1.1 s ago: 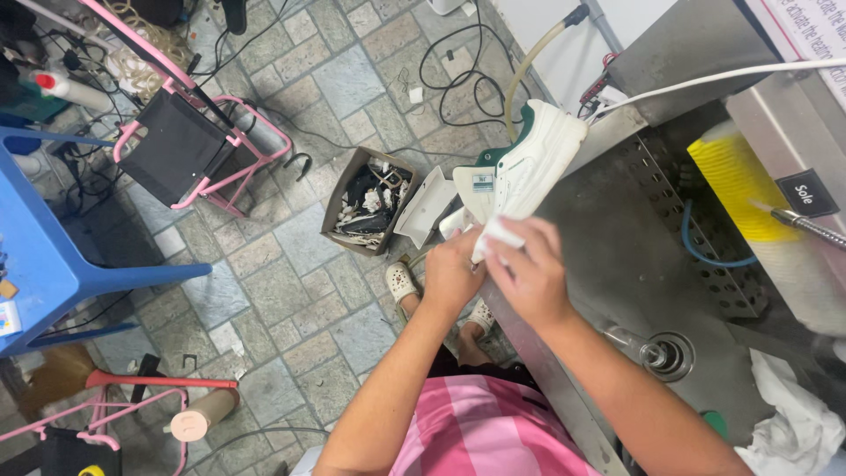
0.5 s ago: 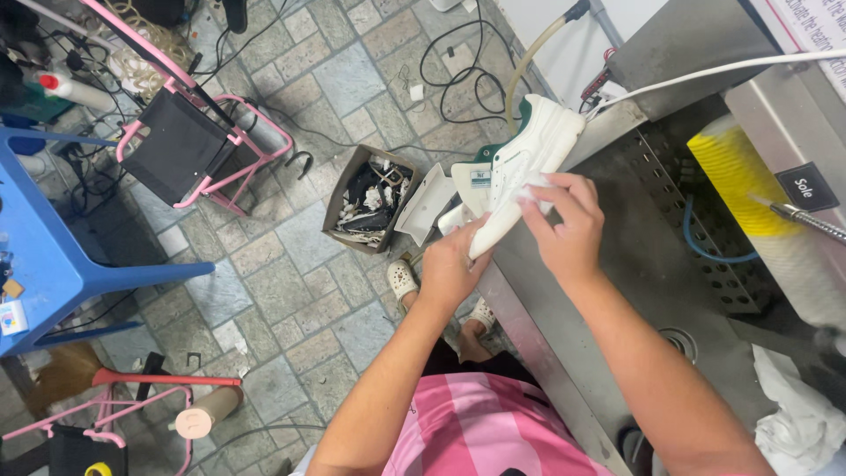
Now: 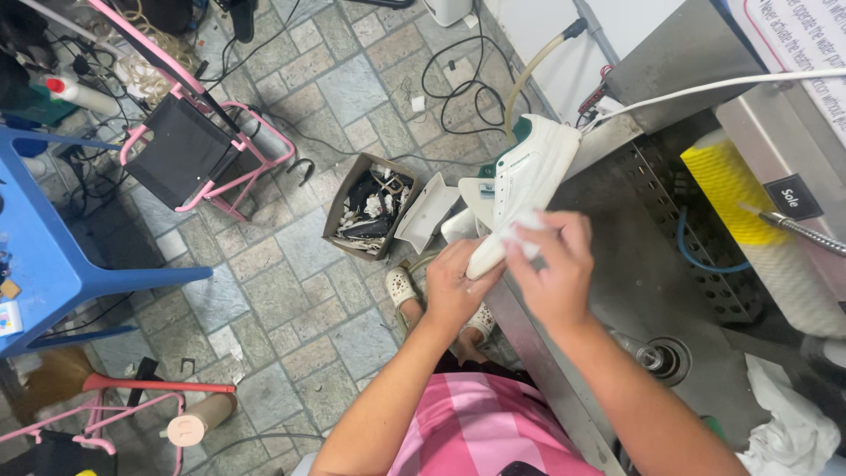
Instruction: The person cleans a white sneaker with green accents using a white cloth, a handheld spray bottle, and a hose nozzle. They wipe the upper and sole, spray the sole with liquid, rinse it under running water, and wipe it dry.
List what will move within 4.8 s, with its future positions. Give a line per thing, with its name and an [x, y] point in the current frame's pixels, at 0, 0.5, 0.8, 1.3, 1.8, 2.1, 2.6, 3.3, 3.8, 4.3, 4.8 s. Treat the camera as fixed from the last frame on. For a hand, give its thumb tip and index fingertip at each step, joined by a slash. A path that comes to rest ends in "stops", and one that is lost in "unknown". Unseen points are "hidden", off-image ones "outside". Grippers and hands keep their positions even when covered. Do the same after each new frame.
white sneaker with green accents: [522, 182] [540, 178] [539, 177] [533, 178] [520, 198] [516, 203] [506, 202] [470, 216] [469, 221] [471, 222] [479, 217]
small white cloth: [524, 231] [543, 229] [524, 241] [562, 196] [560, 185] [577, 184] [586, 212] [566, 173] [553, 163] [545, 183] [559, 161]
left hand: [503, 270]/[492, 244] [519, 261]/[514, 238] [518, 256]/[514, 234] [524, 255]/[512, 236] [550, 236]/[520, 188] [567, 242]/[556, 187] [567, 245]/[566, 188] [577, 186]/[552, 159] [493, 249]/[488, 178] [490, 246]/[495, 180] [488, 247]/[495, 180]
right hand: [511, 244]/[520, 233] [534, 243]/[539, 231] [522, 255]/[529, 246] [553, 214]/[559, 201] [566, 202]/[574, 180] [591, 196]/[594, 178] [584, 240]/[590, 223] [581, 173]/[575, 175] [560, 159]/[556, 155] [532, 202]/[538, 188] [546, 177]/[554, 163]

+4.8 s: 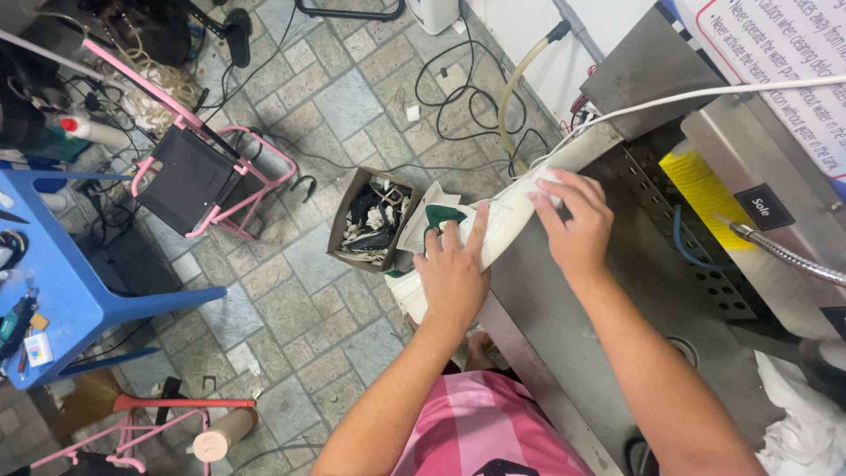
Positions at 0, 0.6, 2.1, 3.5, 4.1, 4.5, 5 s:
white sneaker with green accents: [469, 241] [465, 249] [487, 182] [486, 186] [489, 185] stops
small white cloth: [543, 184] [508, 243] [526, 176] [531, 159] [512, 220] [502, 249] [498, 273]
left hand: [481, 269]/[482, 204] [480, 270]/[480, 204] [485, 199]/[473, 191] [486, 203]/[476, 194] [490, 208]/[482, 198] [486, 209]/[481, 197] [479, 228]/[468, 209]
right hand: [531, 200]/[538, 187] [496, 260]/[499, 245] [513, 177]/[522, 165] [523, 162]/[532, 151] [505, 223]/[510, 211] [496, 249]/[500, 239] [495, 273]/[503, 263]

